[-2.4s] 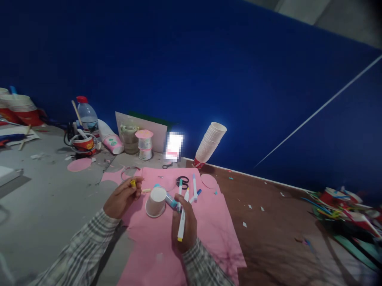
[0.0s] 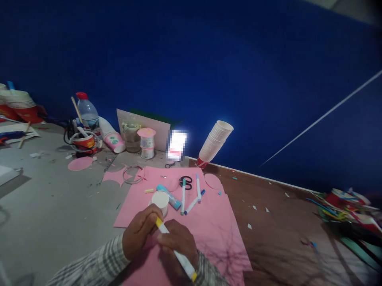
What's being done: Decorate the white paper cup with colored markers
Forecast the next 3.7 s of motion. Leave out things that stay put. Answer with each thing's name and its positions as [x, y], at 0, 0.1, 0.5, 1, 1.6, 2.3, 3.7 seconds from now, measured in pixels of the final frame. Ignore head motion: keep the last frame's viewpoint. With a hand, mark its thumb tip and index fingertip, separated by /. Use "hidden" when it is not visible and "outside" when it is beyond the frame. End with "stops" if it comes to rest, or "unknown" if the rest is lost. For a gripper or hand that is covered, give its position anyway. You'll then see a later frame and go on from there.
white paper cup: [160, 203] [160, 203] [160, 203] [162, 209] [166, 213] stops
yellow marker with white barrel: [177, 251] [189, 227] [205, 195] [200, 196] [196, 186] [197, 192] [197, 192]
green marker with white barrel: [183, 197] [183, 197] [183, 197] [183, 197] [183, 184] [194, 189] [187, 237]
yellow marker cap: [159, 222] [178, 206] [208, 183] [203, 185] [198, 181] stops
left hand: [156, 215]/[162, 223] [146, 206]/[155, 204] [155, 212]/[152, 181] [162, 221]/[166, 198] [169, 234]/[169, 205] [151, 210]/[154, 187] [164, 236]/[164, 226]

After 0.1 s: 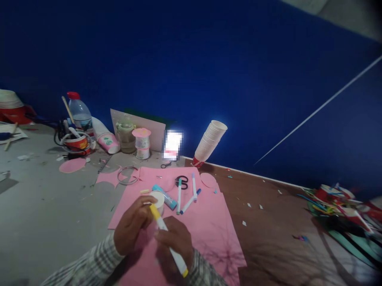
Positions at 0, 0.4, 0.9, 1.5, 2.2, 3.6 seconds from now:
white paper cup: [157, 201] [157, 201] [158, 209] [163, 213] stops
yellow marker with white barrel: [185, 226] [202, 194] [197, 196] [192, 185] [193, 191] [193, 191]
green marker with white barrel: [179, 196] [179, 196] [179, 196] [178, 183] [187, 187] [180, 234]
yellow marker cap: [174, 206] [204, 182] [199, 184] [195, 181] stops
left hand: [142, 207]/[152, 204] [152, 212]/[149, 182] [159, 221]/[162, 199] [166, 234]/[165, 205] [147, 210]/[150, 187] [160, 236]/[160, 226]

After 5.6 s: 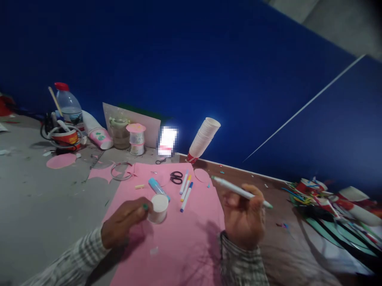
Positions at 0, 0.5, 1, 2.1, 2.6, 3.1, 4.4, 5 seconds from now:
white paper cup: [158, 208] [159, 207] [162, 208] [161, 202] stops
green marker with white barrel: [242, 192] [179, 195] [181, 193] [191, 214] [192, 213] [194, 213] [188, 215] [187, 215]
green marker cap: [146, 207] [140, 199] hidden hidden hidden hidden hidden hidden
left hand: [145, 210]/[149, 214] [146, 206]/[146, 200] unknown
right hand: [263, 196]/[250, 187] [162, 217]/[169, 200] [171, 201]/[176, 195] [190, 224]/[183, 211] unknown

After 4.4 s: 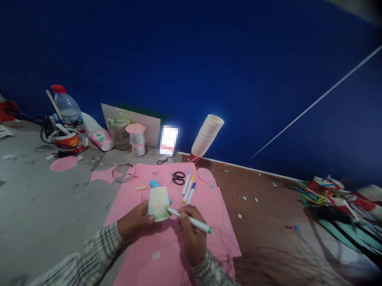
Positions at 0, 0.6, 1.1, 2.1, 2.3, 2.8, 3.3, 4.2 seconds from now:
green marker with white barrel: [189, 220] [188, 220] [194, 218] [184, 235] [181, 236] [182, 230] stops
right hand: [183, 213]/[177, 215] [181, 213]/[175, 215] [187, 211]/[182, 214] [175, 228]/[163, 232] [172, 230]/[172, 219] [174, 223]/[172, 217] stops

